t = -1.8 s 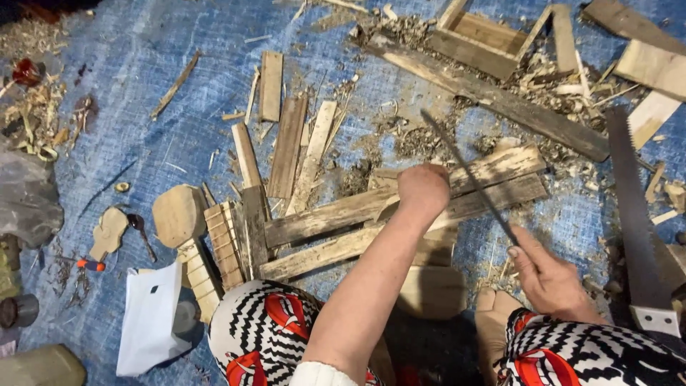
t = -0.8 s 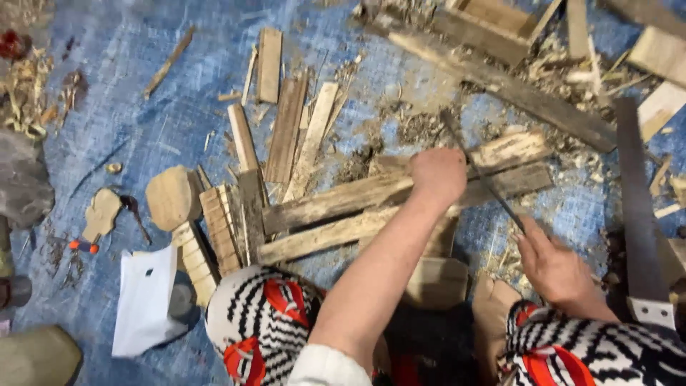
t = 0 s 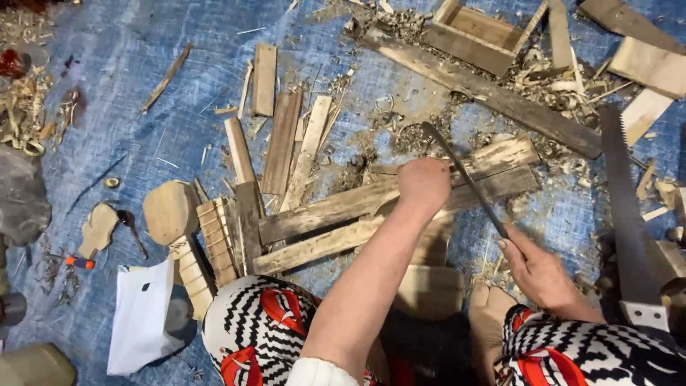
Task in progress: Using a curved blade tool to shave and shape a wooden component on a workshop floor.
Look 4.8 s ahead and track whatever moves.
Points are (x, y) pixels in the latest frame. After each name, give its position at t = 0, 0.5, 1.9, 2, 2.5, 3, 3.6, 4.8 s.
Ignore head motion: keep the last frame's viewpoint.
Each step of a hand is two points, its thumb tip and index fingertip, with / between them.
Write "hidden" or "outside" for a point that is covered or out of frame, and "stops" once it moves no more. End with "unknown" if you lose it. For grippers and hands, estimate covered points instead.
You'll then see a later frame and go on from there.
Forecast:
curved billhook blade with wooden handle: (485, 206) (494, 209) hidden hidden (537, 267) (477, 242) (447, 223) (446, 228)
flat pale wooden board with trimmed corners: (391, 202) (399, 202) (444, 246) (430, 230) (412, 212) (399, 205) (350, 212) (356, 229)
left hand: (435, 174)/(425, 183) (438, 179)/(428, 187) (444, 244)/(441, 234) (423, 221)/(425, 211) (403, 214)/(396, 204) (395, 193)/(389, 197) (389, 193)/(392, 202) (399, 208)/(401, 216)

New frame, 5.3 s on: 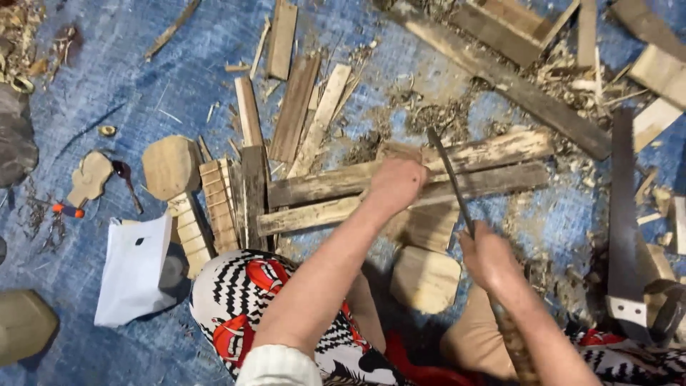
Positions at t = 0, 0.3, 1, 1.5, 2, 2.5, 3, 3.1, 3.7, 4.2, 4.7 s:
curved billhook blade with wooden handle: (465, 212) (469, 207) (490, 206) (475, 213) (480, 215) (489, 205) (495, 207) (509, 206) (492, 204) (482, 214) (480, 206)
flat pale wooden board with trimmed corners: (368, 193) (426, 186) (373, 195) (374, 193) (377, 192) (375, 191) (376, 190) (378, 187) (379, 189) (376, 191) (386, 185)
left hand: (415, 174)/(413, 185) (416, 176)/(415, 186) (417, 176)/(413, 191) (421, 174)/(421, 187) (423, 172)/(424, 183) (426, 175)/(422, 186) (427, 170)/(426, 178) (427, 168)/(427, 180) (430, 171)/(429, 177) (433, 165)/(429, 179) (434, 172)/(435, 184)
right hand: (467, 239)/(473, 234) (467, 239)/(472, 233) (478, 241)/(482, 244) (470, 236)/(473, 247) (474, 235)/(478, 245) (478, 242)/(484, 245) (481, 237)/(489, 236) (486, 242)/(488, 237) (485, 235)/(489, 239) (473, 234)/(478, 238) (478, 232)/(489, 236)

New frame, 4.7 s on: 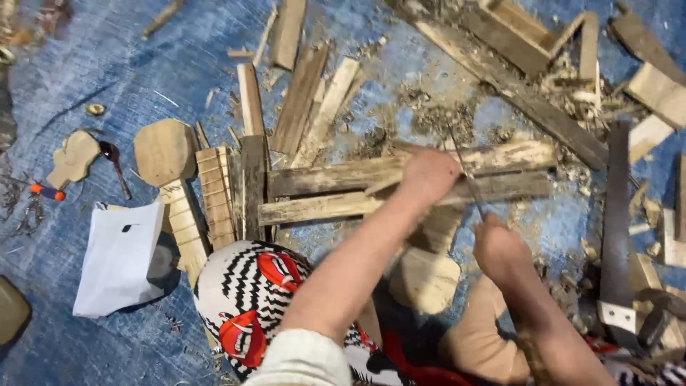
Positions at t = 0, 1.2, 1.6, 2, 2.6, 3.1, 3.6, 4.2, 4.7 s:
curved billhook blade with wooden handle: (478, 206) (513, 197) (481, 210) (511, 209) (507, 207) (483, 216) (475, 207) (528, 272) (518, 277)
flat pale wooden board with trimmed corners: (388, 182) (386, 178) (379, 180) (381, 183) (380, 181) (379, 185) (376, 184) (428, 171) (526, 231)
left hand: (436, 171)/(436, 183) (438, 167)/(437, 177) (442, 164)/(445, 176) (432, 170)/(427, 179) (434, 170)/(433, 179) (432, 167)/(429, 182) (426, 173)/(426, 183) (414, 184)/(415, 179) (488, 229)/(485, 206)
right hand: (476, 231)/(485, 235) (492, 231)/(498, 230) (475, 234)/(482, 238) (491, 236)/(489, 236) (488, 236)/(495, 236) (476, 233)/(476, 239) (469, 239)/(475, 243) (528, 302)/(521, 303) (525, 297)/(511, 291)

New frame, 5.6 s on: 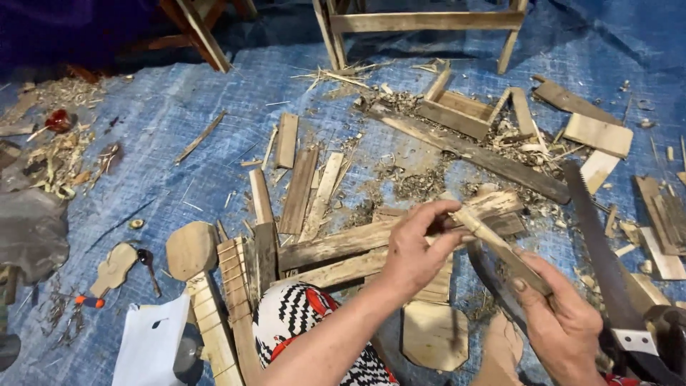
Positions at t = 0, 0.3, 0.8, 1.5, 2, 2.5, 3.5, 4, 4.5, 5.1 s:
curved billhook blade with wooden handle: (499, 292) (496, 295) (518, 321) (518, 321) (496, 291) (526, 285) (461, 292) (467, 292) (471, 281) (483, 280)
flat pale wooden board with trimmed corners: (493, 244) (508, 236) (528, 247) (446, 194) (410, 192) (427, 242) (414, 280) (419, 293) (442, 318) (440, 266)
left hand: (457, 233)/(458, 205) (464, 243)/(458, 214) (460, 246)/(464, 216) (424, 195)/(410, 185) (401, 181)/(391, 182) (424, 226)/(419, 217) (418, 264)/(416, 263) (424, 279)/(418, 275) (447, 294)/(440, 286) (436, 274)/(429, 262)
right hand: (518, 288)/(526, 257) (513, 290)/(513, 274) (575, 277)/(584, 254) (522, 250)/(512, 248) (475, 257)/(478, 242) (532, 266)/(519, 233) (461, 307)/(459, 249) (457, 297)/(460, 258) (460, 286)/(472, 257) (482, 279)/(474, 243)

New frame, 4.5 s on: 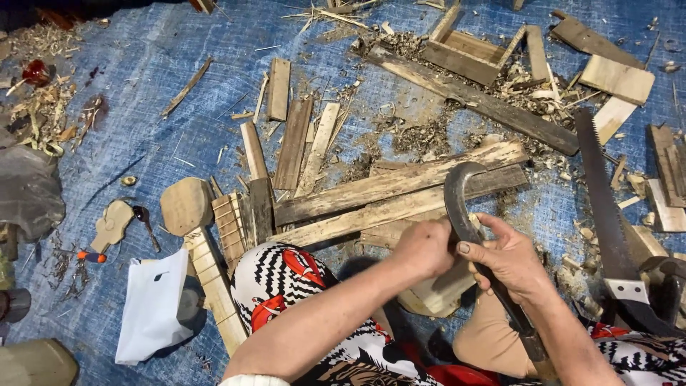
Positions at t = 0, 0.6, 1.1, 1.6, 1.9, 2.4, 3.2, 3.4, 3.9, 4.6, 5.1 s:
curved billhook blade with wooden handle: (474, 242) (487, 242) (455, 248) (462, 244) (473, 237) (483, 242) (461, 246) (466, 241) (470, 237) (460, 244) (458, 245)
flat pale wooden board with trimmed corners: (442, 279) (442, 227) (428, 234) (440, 237) (453, 277) (433, 258) (415, 263) (424, 268) (440, 281) (411, 256) (413, 253)
left hand: (448, 256)/(441, 247) (437, 235)/(430, 223) (416, 226)/(415, 227) (427, 239)/(425, 237) (457, 246)/(455, 257) (446, 230)/(444, 223) (439, 239)/(427, 230) (442, 245)/(429, 235) (451, 245)/(445, 237) (434, 237)/(433, 229) (432, 233)/(423, 229)
right hand: (462, 247)/(476, 218) (485, 240)/(479, 203) (454, 255)/(459, 205) (452, 248)/(462, 215) (462, 239)/(475, 219) (472, 241)/(480, 211) (455, 252)/(458, 229) (457, 248)/(466, 229) (464, 241)/(476, 229) (464, 252)/(457, 223) (460, 251)/(463, 219)

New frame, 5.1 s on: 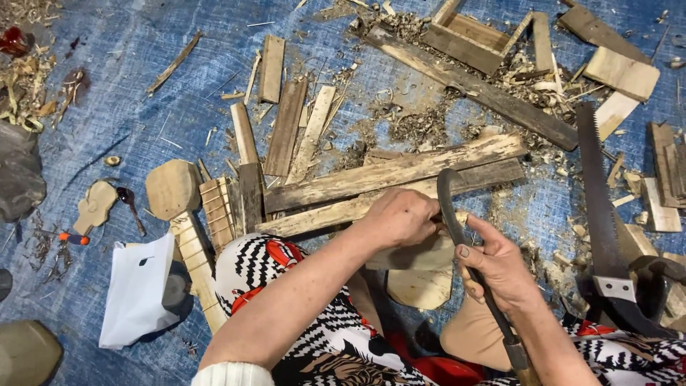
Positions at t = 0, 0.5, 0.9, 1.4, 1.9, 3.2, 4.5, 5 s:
curved billhook blade with wooden handle: (461, 244) (468, 238) (533, 251) (468, 245) (467, 243) (483, 249) (490, 243) (508, 247)
flat pale wooden board with trimmed corners: (413, 249) (428, 274) (437, 284) (433, 236) (436, 226) (391, 212) (447, 217) (451, 217)
left hand: (433, 228)/(423, 224) (443, 246)/(437, 239) (444, 255)/(461, 243) (428, 226)/(433, 215) (429, 221)/(429, 219) (446, 223)/(459, 199) (457, 246)/(464, 207) (456, 241)/(471, 211)
right hand: (461, 248)/(465, 214) (464, 242)/(476, 219) (524, 229)/(528, 210) (468, 255)/(474, 204) (461, 248)/(470, 210) (477, 259)/(491, 200) (483, 244)/(498, 201) (500, 243)/(521, 192)

